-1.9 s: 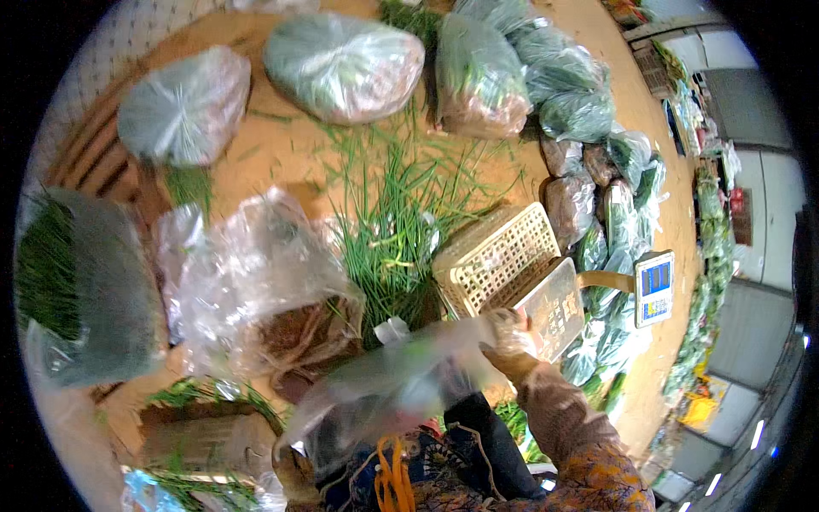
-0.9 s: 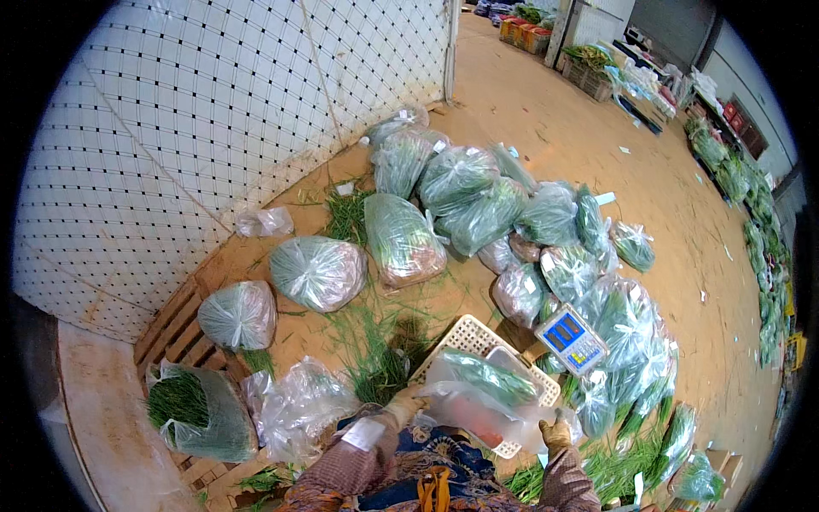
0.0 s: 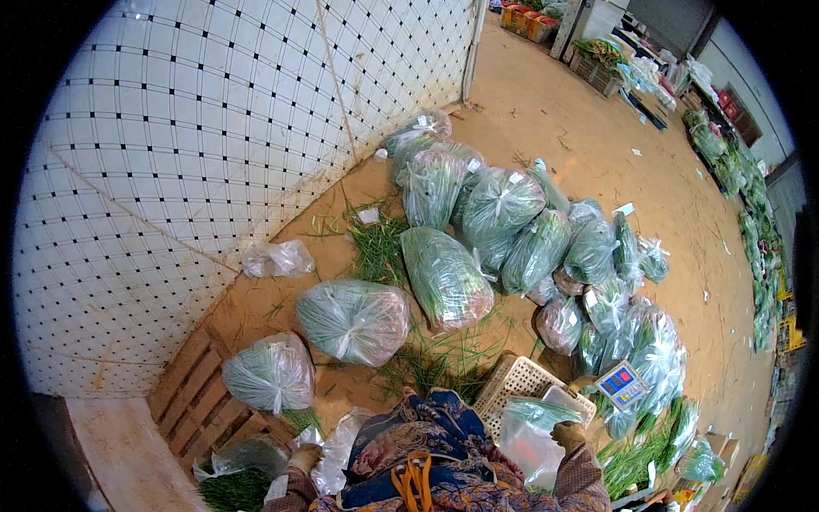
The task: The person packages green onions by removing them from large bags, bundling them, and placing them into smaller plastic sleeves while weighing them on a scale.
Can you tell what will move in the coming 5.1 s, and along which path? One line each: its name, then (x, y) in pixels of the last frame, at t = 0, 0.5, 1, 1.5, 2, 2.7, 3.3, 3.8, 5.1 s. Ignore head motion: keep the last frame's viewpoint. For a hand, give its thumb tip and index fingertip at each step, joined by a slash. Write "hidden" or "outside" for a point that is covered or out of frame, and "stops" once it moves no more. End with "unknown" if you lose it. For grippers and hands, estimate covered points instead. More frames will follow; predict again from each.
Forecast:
small clear plastic bag with green onions: (535, 438) (522, 424) stops
large plastic bag of green onions: (243, 477) (243, 477) (243, 477) (243, 477) (243, 477) (243, 477) (248, 491) (264, 505) (422, 454)
left hand: (320, 454)/(320, 456) (295, 431)/(303, 436) (300, 391)/(306, 398) (328, 382)/(330, 382) (396, 505)/(397, 506) outside outside/(220, 511) outside (415, 422)/(411, 419)
right hand: (555, 425)/(553, 429) (518, 346)/(517, 347) (530, 332)/(527, 335) (476, 285)/(478, 288) (339, 276)/(344, 277) (212, 455)/(218, 456) (189, 470)/(197, 472) (203, 489)/(204, 482) outside

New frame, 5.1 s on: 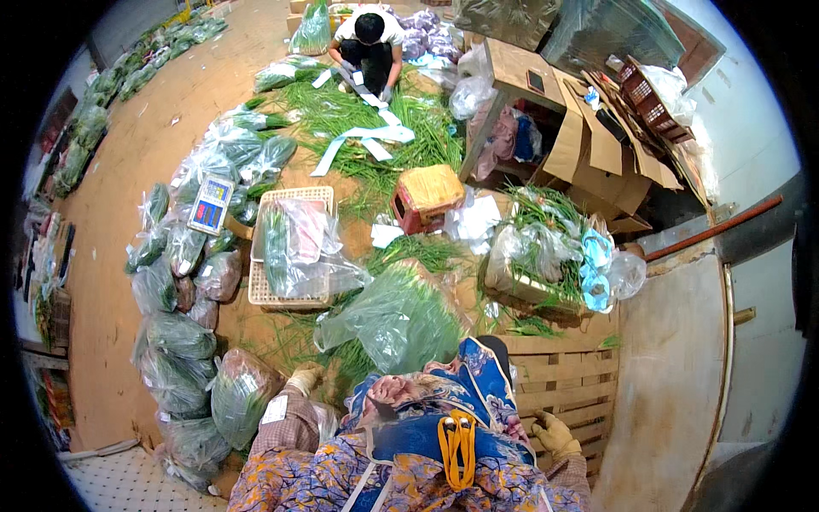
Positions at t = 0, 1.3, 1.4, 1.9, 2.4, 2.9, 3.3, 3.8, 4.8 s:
left hand: (322, 366)/(324, 370) (400, 359)/(394, 366) (411, 346)/(413, 354) (375, 294)/(377, 298) (342, 271)/(343, 276) (356, 260)/(357, 267) (354, 207)/(356, 212) (341, 215)/(337, 216) (344, 261)/(341, 265)
right hand: (533, 427)/(536, 414) (516, 200)/(514, 201) (506, 194)/(504, 194) (460, 181)/(460, 182) (419, 171)/(419, 172) (386, 162)/(389, 167) (378, 181)/(381, 185) (384, 199)/(386, 201) (376, 181)/(378, 182)

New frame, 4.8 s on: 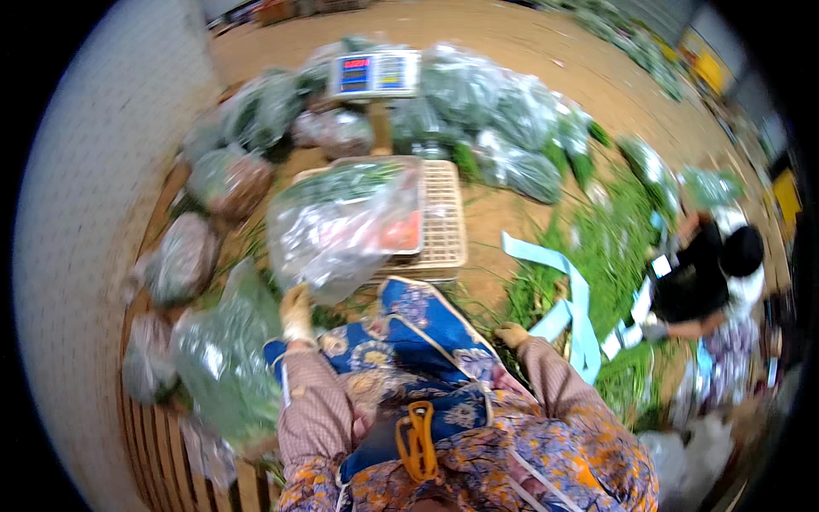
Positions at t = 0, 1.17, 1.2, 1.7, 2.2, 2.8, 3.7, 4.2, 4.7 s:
small clear plastic bag with green onions: (340, 224) (372, 219) (377, 221) (354, 225) stops
large plastic bag of green onions: (230, 358) (230, 358) (230, 358) (275, 313) (287, 317) (287, 325) (255, 366) (251, 365) (241, 386)
left hand: (311, 284)/(311, 281) (290, 263)/(280, 256) (290, 267)/(278, 260) (251, 306)/(241, 295) (240, 334)/(229, 321) (244, 351)/(234, 334) (243, 420)/(238, 415) (253, 433)/(247, 430) (288, 425)/(262, 424)
right hand: (497, 329)/(498, 332) (488, 222)/(490, 215) (488, 229)/(488, 222) (468, 263)/(447, 287) (302, 322)/(305, 338) (284, 341)/(290, 353) (347, 350)/(346, 345) (386, 396)/(387, 388) (341, 380)/(338, 372)

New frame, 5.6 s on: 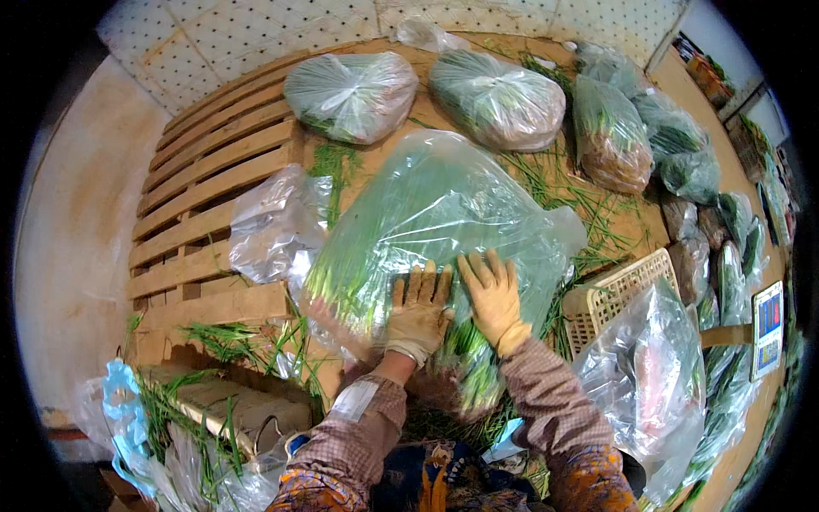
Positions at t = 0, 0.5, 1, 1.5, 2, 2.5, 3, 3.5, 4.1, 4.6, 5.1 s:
large plastic bag of green onions: (429, 256) (423, 255) (426, 255) (410, 254) (424, 258) (436, 268) (446, 275) (434, 282) (425, 277) (427, 292) (448, 284)
left hand: (446, 311)/(444, 271) (463, 289)/(444, 247) (468, 269)/(450, 229) (472, 263)/(453, 221) (468, 263)/(450, 218) (475, 261)/(493, 227) (451, 299)/(443, 300) (451, 303)/(437, 305) (435, 307)/(433, 307) (463, 330)/(461, 318) (442, 342)/(428, 342)
right hand: (475, 297)/(464, 258) (506, 195)/(499, 170) (473, 241)/(477, 197) (488, 193)/(484, 171) (609, 215)/(614, 207) (487, 266)/(496, 257) (462, 305)/(477, 303) (452, 273)/(465, 269) (471, 258)/(485, 254) (496, 342)/(499, 332) (447, 330)/(455, 317)

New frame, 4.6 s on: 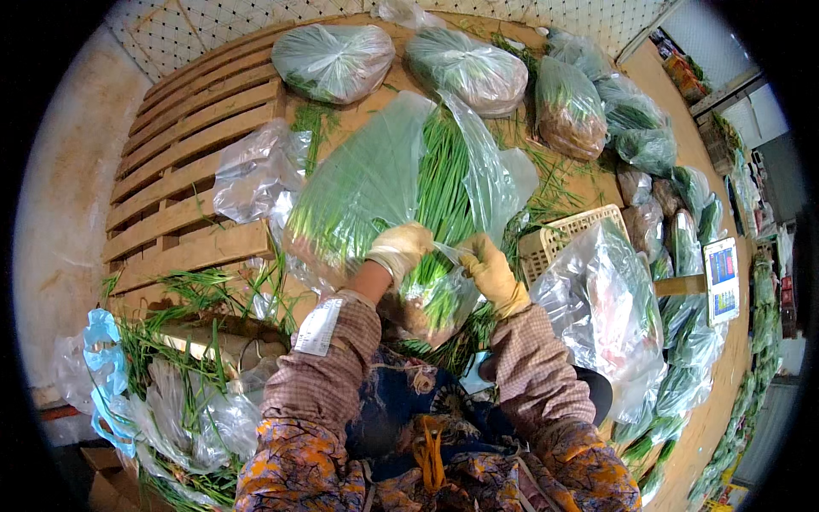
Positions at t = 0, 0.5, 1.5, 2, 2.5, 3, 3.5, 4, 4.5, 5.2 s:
large plastic bag of green onions: (403, 211) (420, 203) (402, 219) (421, 212) (411, 211) (419, 222) stops
bunch of green onions: hidden hidden hidden hidden hidden hidden (476, 260) (482, 280) (501, 271) (594, 253)
left hand: (434, 244)/(432, 236) (417, 246)/(405, 249) (280, 209)/(284, 223) (399, 277)/(415, 261) (365, 269)/(367, 266) (344, 280)/(338, 264) (439, 347)/(430, 324) (448, 319)/(426, 318) (507, 342)/(477, 301) (498, 320)/(492, 309)
right hand: (463, 253)/(465, 246) (420, 243)/(427, 235) (515, 249)/(519, 252) (418, 303)/(419, 278) (438, 339)/(437, 338) (476, 343)/(482, 329) (438, 314)/(472, 300) (480, 323)/(474, 326) (488, 330)/(481, 313) (603, 327)/(594, 303)

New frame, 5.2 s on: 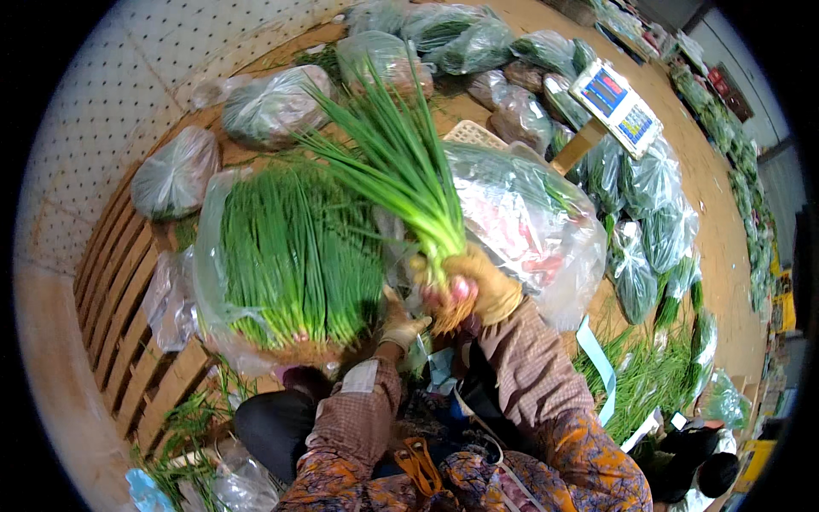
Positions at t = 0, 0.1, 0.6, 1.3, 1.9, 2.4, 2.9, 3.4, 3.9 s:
small clear plastic bag with green onions: (518, 230) (518, 230) (528, 211) (503, 179) (392, 424) (350, 417) (334, 419) (346, 398) (323, 392)
bunch of green onions: (412, 192) (401, 212) (300, 264) (504, 176) (372, 456) (356, 431) (343, 410) (333, 392) (355, 397)
bunch of green onions: hidden hidden hidden hidden hidden (338, 263) (330, 257) (350, 252) (331, 243)
left hand: (412, 300)/(408, 292) (410, 287)/(410, 283) (389, 185)/(404, 178) (411, 103)/(412, 73) outside/(193, 486) (296, 487)/(314, 445) (275, 466)/(303, 422) (279, 425)/(280, 385) (238, 385)/(237, 345)
right hand: (442, 260)/(423, 242) (440, 281)/(422, 260) (454, 231)/(438, 197) (592, 209)/(597, 186) (512, 344)/(496, 321) (328, 340)/(337, 321) (305, 323)/(333, 316) (372, 273)/(369, 272) (354, 288)/(339, 285)

